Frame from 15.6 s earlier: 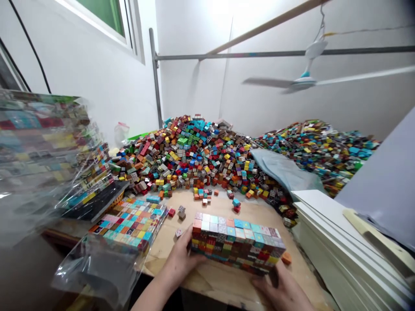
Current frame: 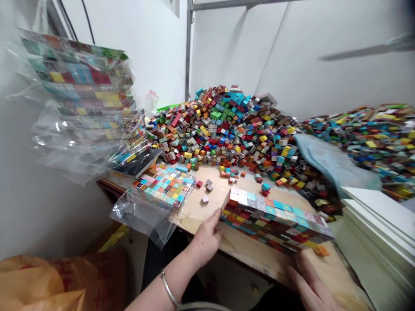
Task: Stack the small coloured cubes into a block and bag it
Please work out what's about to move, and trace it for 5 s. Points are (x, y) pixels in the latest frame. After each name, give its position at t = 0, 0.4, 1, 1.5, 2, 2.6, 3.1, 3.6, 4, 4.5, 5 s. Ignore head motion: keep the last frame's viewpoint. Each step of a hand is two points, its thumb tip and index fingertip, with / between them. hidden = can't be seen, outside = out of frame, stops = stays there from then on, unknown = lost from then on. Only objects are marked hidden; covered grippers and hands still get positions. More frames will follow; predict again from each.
block of stacked coloured cubes: (271, 222) (269, 222) (272, 221) (271, 219) (270, 220) (282, 224) (281, 222) stops
left hand: (222, 232)/(224, 206) (235, 225)/(226, 198) (246, 225)/(239, 197) (245, 224)/(241, 199) (245, 224)/(238, 196) (258, 225)/(290, 185) (261, 225)/(306, 201) (260, 220)/(296, 200) (259, 219)/(295, 201) (262, 224)/(295, 202) (271, 229)/(297, 202)

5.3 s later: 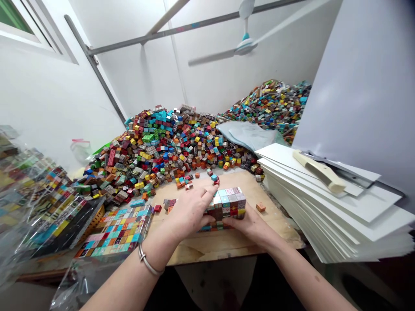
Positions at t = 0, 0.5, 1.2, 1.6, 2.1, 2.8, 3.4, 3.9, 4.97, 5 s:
left hand: (213, 217)/(219, 185) (212, 218)/(220, 185) (212, 218)/(218, 186) (215, 217)/(218, 185) (213, 219)/(218, 184) (211, 217)/(218, 185) (212, 221)/(218, 184) (189, 224)/(161, 196) (189, 217)/(176, 185) (189, 217)/(176, 185)
right hand: (224, 217)/(225, 199) (227, 213)/(227, 195) (233, 212)/(227, 194) (230, 208)/(225, 193) (223, 217)/(226, 194) (235, 211)/(228, 195) (228, 216)/(226, 195) (225, 223)/(225, 206) (225, 223)/(225, 212) (226, 223)/(225, 212)

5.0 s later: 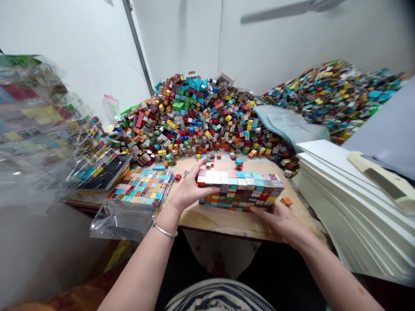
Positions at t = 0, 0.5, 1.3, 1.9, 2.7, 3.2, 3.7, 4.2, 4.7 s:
left hand: (219, 190)/(209, 157) (220, 188)/(206, 157) (244, 190)/(248, 159) (252, 197)/(258, 172) (248, 196)/(259, 172) (252, 197)/(257, 172) stops
right hand: (251, 206)/(250, 196) (262, 198)/(269, 175) (264, 202)/(277, 174) (258, 199)/(274, 174) (255, 216)/(258, 191) (258, 218)/(260, 201) (257, 213)/(254, 188) (257, 212)/(252, 192) (254, 210)/(249, 190)

